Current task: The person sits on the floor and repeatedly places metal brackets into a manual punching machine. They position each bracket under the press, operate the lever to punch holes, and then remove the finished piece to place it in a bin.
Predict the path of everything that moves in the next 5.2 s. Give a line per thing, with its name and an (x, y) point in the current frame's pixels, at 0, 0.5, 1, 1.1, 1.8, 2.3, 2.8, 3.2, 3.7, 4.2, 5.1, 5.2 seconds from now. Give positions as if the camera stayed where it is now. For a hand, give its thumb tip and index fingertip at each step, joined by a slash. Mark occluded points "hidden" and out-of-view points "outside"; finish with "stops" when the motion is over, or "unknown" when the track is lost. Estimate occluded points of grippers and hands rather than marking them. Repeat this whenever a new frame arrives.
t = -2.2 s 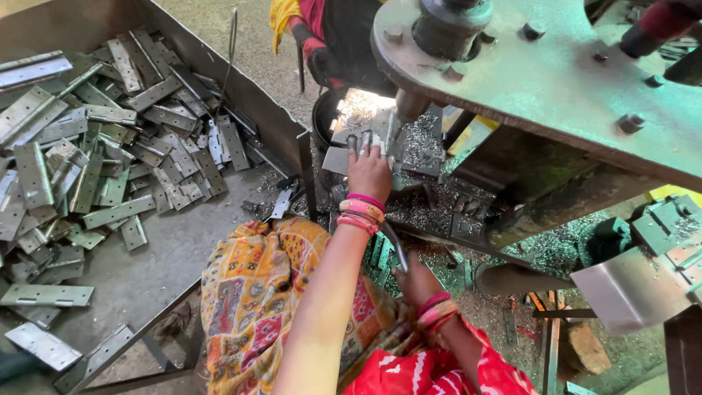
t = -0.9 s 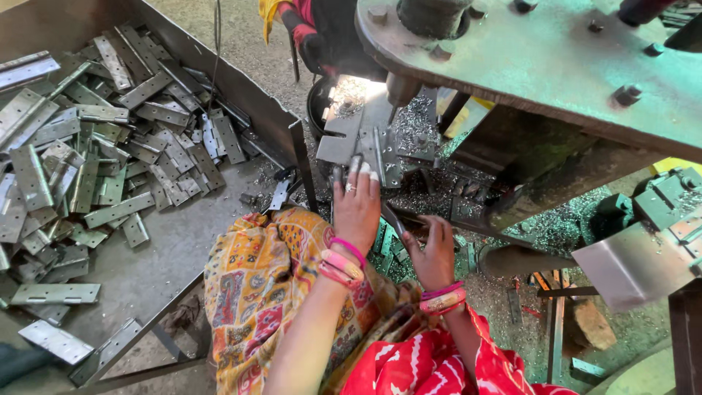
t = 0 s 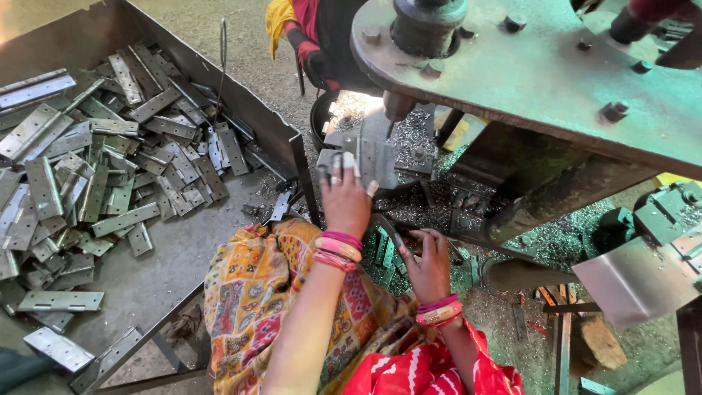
metal lever handle: (393, 234) (387, 252) (394, 244) (389, 254) (391, 258) (393, 255) (394, 223) (403, 236) (414, 236) (402, 228) stops
steel hinge: (360, 159) (368, 156) (372, 145) (371, 143) (374, 134) (373, 118) (379, 123) stops
steel hinge: (233, 149) (233, 149) (233, 149) (233, 149) (233, 149) (233, 149) (233, 149) (233, 149) (246, 156) (144, 202) (179, 293) (170, 301)
left hand: (371, 184)/(353, 172) (369, 180)/(365, 172) (373, 169)/(370, 167) (377, 163)/(369, 162) (380, 168)/(375, 168) (377, 151)/(375, 150) (312, 186)/(301, 177) (261, 182)/(239, 174) (257, 175)/(243, 168) (164, 224)/(139, 220) (193, 298)/(185, 291) (183, 302)/(175, 292)
right hand: (402, 248)/(414, 233) (385, 271)/(397, 265) (394, 273)/(408, 265) (387, 274)/(400, 267) (387, 281)/(399, 273) (390, 276)/(402, 267) (421, 255)/(428, 240) (428, 255)/(434, 245) (439, 258)/(446, 251) (426, 252)/(430, 241) stops

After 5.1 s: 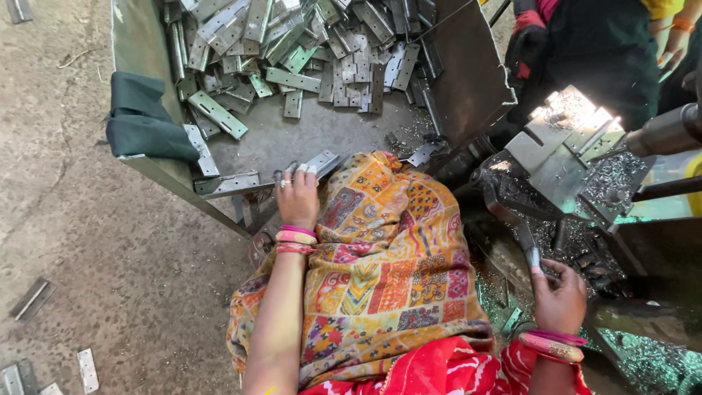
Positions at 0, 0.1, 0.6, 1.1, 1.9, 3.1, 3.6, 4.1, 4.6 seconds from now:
metal lever handle: (523, 233) (523, 233) (517, 239) (501, 235) (469, 251) (474, 254) (469, 251) (513, 242) (512, 241)
steel hinge: (315, 168) (308, 170) (326, 164) (535, 174) (549, 151) (567, 134) (567, 119) (539, 171) (548, 156)
left hand: (313, 179)/(311, 170) (308, 177)/(307, 166) (314, 169)/(316, 163) (519, 203)/(533, 190) (520, 188)/(514, 179) (542, 169)/(538, 164) (544, 152)/(535, 152) (517, 203)/(516, 192) (565, 176)/(568, 168)
right hand: (536, 268)/(548, 263) (535, 267)/(547, 263) (508, 260)/(531, 251) (490, 261)/(510, 260) (452, 270)/(466, 273) (458, 275)/(476, 263) (452, 267)/(465, 269) (523, 254)/(551, 250) (519, 258)/(542, 253)

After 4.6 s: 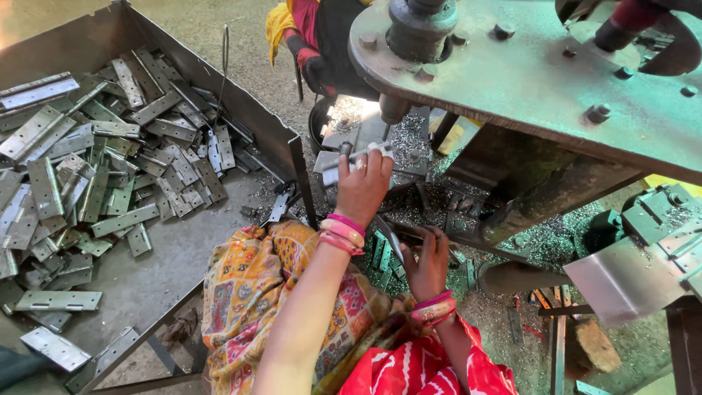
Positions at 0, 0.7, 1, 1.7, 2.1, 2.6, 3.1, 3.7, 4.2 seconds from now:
metal lever handle: (391, 236) (391, 239) (383, 246) (383, 255) (386, 252) (390, 241) (390, 238) (396, 239) (395, 234)
steel hinge: (358, 162) (371, 147) (365, 140) (368, 149) (369, 140) (368, 133) (367, 127) (364, 121) (364, 121)
left hand: (383, 168)/(380, 160) (376, 177)/(367, 171) (370, 175)/(362, 172) (371, 184)/(362, 179) (373, 166)/(365, 166) (372, 167)/(370, 166) (370, 161)/(370, 160) (359, 167)/(353, 162) (222, 193)/(208, 184)
right hand: (404, 247)/(418, 231) (391, 267)/(405, 253) (381, 271)/(393, 264) (381, 275)/(393, 269) (383, 271)/(395, 266) (392, 270)/(406, 263) (392, 272)/(406, 267) (400, 266)/(416, 261) (419, 256)/(426, 246)

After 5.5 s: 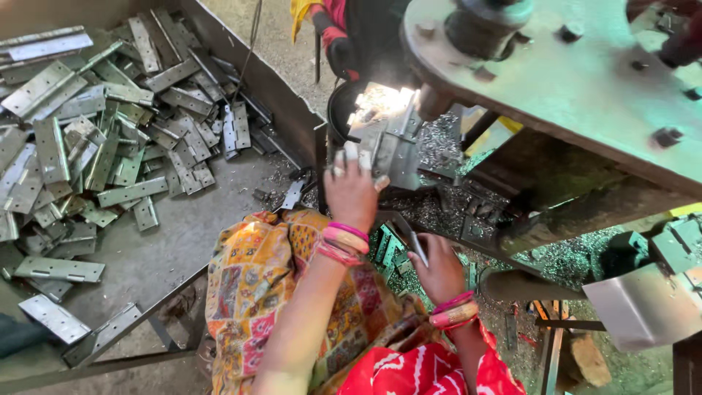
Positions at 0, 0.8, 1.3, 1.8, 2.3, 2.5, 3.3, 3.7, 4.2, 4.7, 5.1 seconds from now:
metal lever handle: (410, 236) (399, 247) (395, 255) (401, 254) (407, 239) (404, 255) (403, 254) (399, 257) (413, 234) (406, 240) (411, 240)
steel hinge: (373, 154) (393, 142) (398, 144) (399, 134) (398, 127) (401, 127) (399, 128) (401, 117) (400, 169) (384, 159) (394, 161)
left hand: (382, 173)/(364, 151) (394, 172)/(391, 165) (397, 174)/(391, 167) (397, 163)/(393, 160) (402, 165)/(396, 165) (405, 161)/(399, 158) (398, 163)/(396, 157) (398, 148)/(397, 149) (400, 201)/(396, 189) (403, 167)/(400, 164) (397, 186)/(384, 175)
right hand: (410, 254)/(421, 238) (395, 274)/(408, 268) (391, 272)/(403, 268) (399, 271)/(414, 262) (403, 272)/(420, 263) (397, 272)/(410, 266) (399, 275)/(413, 266) (393, 276)/(405, 270) (421, 245)/(447, 226) (416, 255)/(439, 235) (406, 263)/(422, 243)

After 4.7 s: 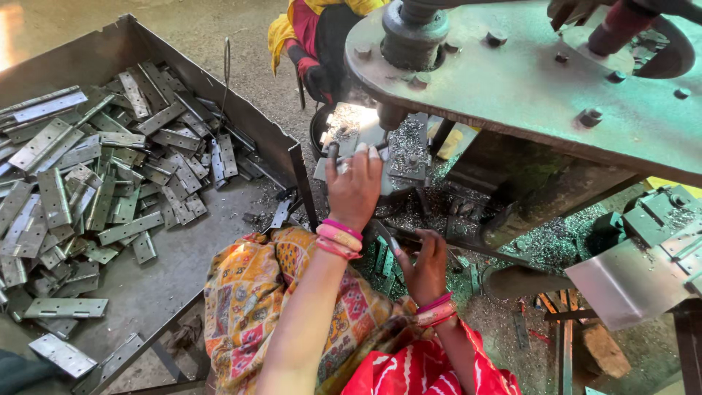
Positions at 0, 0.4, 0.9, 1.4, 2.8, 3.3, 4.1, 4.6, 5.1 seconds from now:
metal lever handle: (388, 238) (395, 239) (389, 254) (386, 256) (398, 246) (400, 226) (423, 246) (419, 242) (395, 235)
steel hinge: (356, 162) (369, 165) (373, 150) (368, 144) (375, 123) stops
steel hinge: (224, 158) (224, 158) (224, 158) (224, 158) (224, 158) (224, 158) (219, 154) (235, 169) (297, 173)
left hand: (374, 168)/(371, 166) (374, 188)/(361, 179) (375, 180)/(367, 175) (371, 170)/(366, 166) (375, 185)/(368, 174) (293, 212)/(270, 197) (250, 165)/(232, 155) (234, 194)/(231, 189) (286, 202)/(280, 185)
right hand: (399, 252)/(419, 230) (392, 261)/(406, 240) (385, 283)/(399, 271) (383, 275)/(395, 269) (394, 272)/(406, 257) (406, 259)/(428, 251) (428, 281)/(445, 271) (423, 273)/(441, 262) (394, 258)/(413, 252)

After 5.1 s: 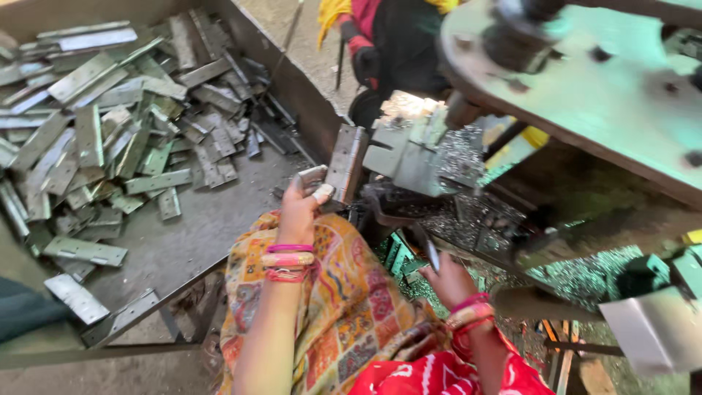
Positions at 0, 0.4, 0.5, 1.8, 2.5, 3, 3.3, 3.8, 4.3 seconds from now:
metal lever handle: (426, 244) (421, 241) (421, 243) (421, 249) (417, 253) (421, 253) (411, 261) (429, 243) (426, 243)
steel hinge: (344, 165) (417, 175) (420, 176) (420, 153) (425, 139) (428, 128) (427, 126) (424, 178) (408, 172)
left hand: (326, 193)/(322, 173) (397, 197)/(378, 183) (416, 207)/(393, 182) (414, 183)/(410, 180) (423, 169)/(419, 167) (418, 161)/(417, 164) (419, 159)/(420, 160) (414, 208)/(413, 193) (427, 177)/(427, 166)
right hand: (421, 267)/(440, 265) (416, 266)/(436, 265) (415, 266)/(435, 264) (418, 279)/(435, 276) (414, 278)/(429, 273) (419, 283)/(434, 277) (405, 282)/(418, 277) (440, 253)/(455, 242) (438, 258)/(450, 246)

